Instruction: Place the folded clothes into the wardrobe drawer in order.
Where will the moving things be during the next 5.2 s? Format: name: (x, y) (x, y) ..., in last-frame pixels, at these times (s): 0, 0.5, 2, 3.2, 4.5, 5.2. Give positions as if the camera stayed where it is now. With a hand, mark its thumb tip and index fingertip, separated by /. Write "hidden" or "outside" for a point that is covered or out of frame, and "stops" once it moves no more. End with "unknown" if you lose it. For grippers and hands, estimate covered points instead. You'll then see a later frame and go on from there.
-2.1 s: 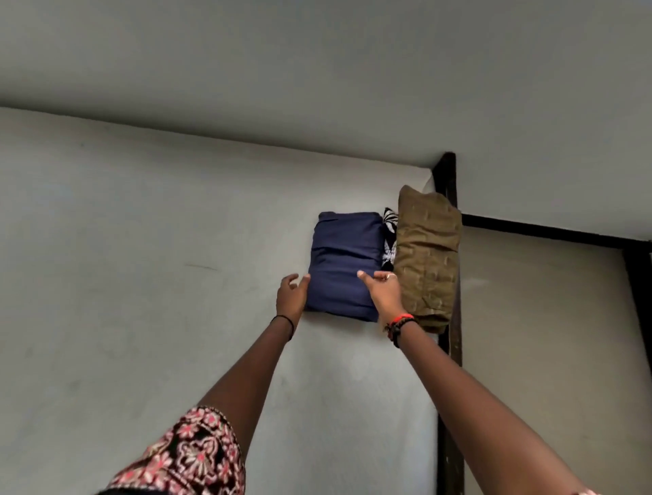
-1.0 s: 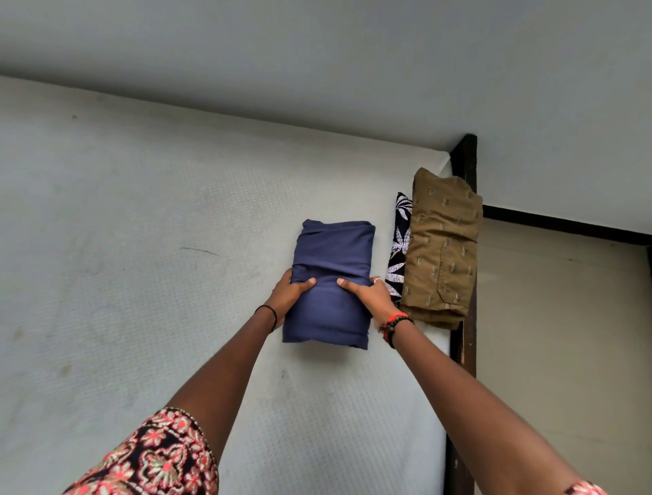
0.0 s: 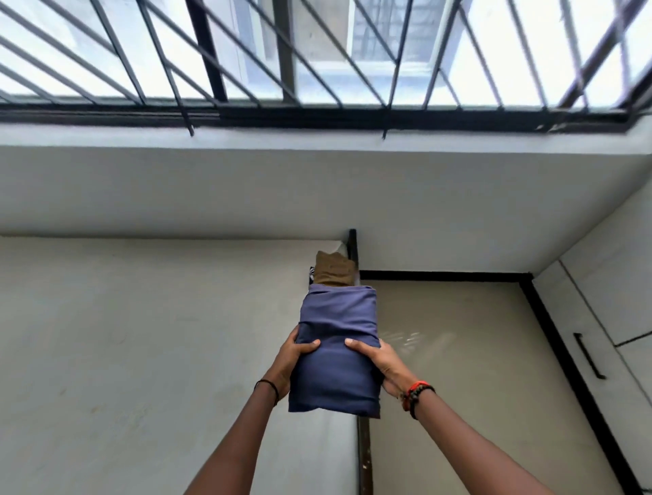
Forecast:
folded slate-blue clothes: (335, 350) (465, 402) outside outside hidden hidden
left hand: (324, 346)/(317, 324) (455, 394)/(439, 358) outside outside (329, 379)/(331, 383) (304, 305)/(297, 313)
right hand: (342, 344)/(348, 340) (478, 396)/(477, 392) outside outside (400, 399)/(410, 400) (350, 296)/(361, 302)

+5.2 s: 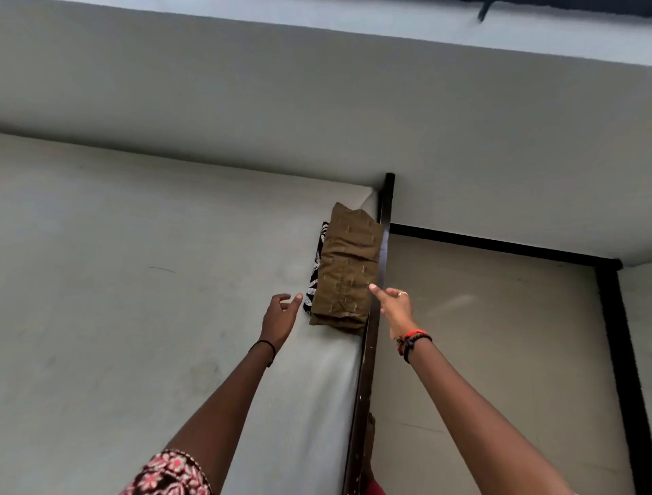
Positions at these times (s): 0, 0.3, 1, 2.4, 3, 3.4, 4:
folded brown and leaf-print clothes stack: (345, 268) (344, 272) (329, 276) (399, 428) outside outside outside
left hand: (300, 294)/(291, 297) (333, 258)/(308, 259) (323, 262)/(317, 266) (386, 423)/(375, 410) outside outside outside
right hand: (370, 286)/(384, 292) (362, 265)/(381, 264) (340, 268)/(352, 268) (431, 470)/(429, 451) outside outside outside

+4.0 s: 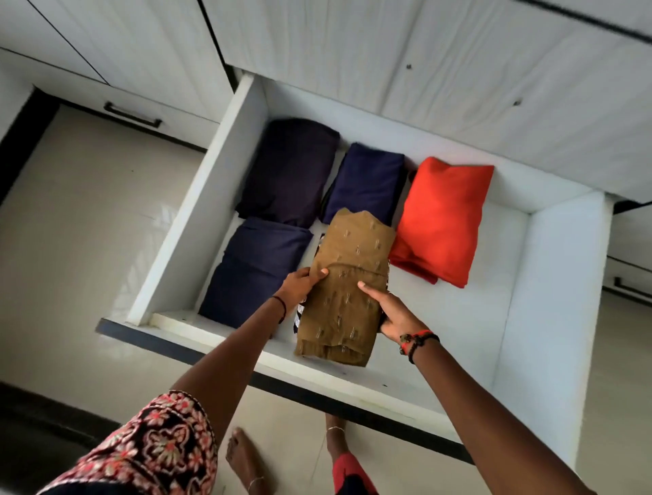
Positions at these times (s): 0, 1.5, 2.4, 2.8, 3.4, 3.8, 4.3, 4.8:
folded brown and leaf-print clothes stack: (344, 288) (373, 175) stops
white wardrobe drawer with black handle: (392, 286) (381, 302) (384, 287) (398, 253) (408, 221) (416, 199) (421, 179) (417, 159)
left hand: (329, 270)/(320, 274) (307, 395)/(306, 395) (305, 377)/(310, 362) (323, 328)/(327, 315) (342, 272)/(340, 263) (345, 230)/(329, 250) (348, 184)/(347, 188) (340, 125)/(363, 153)
right hand: (356, 285)/(353, 287) (369, 401)/(378, 391) (382, 450)/(376, 409) (394, 422)/(390, 374) (403, 357)/(402, 314) (419, 305)/(419, 269) (436, 217)/(432, 200) (486, 187)/(462, 199)

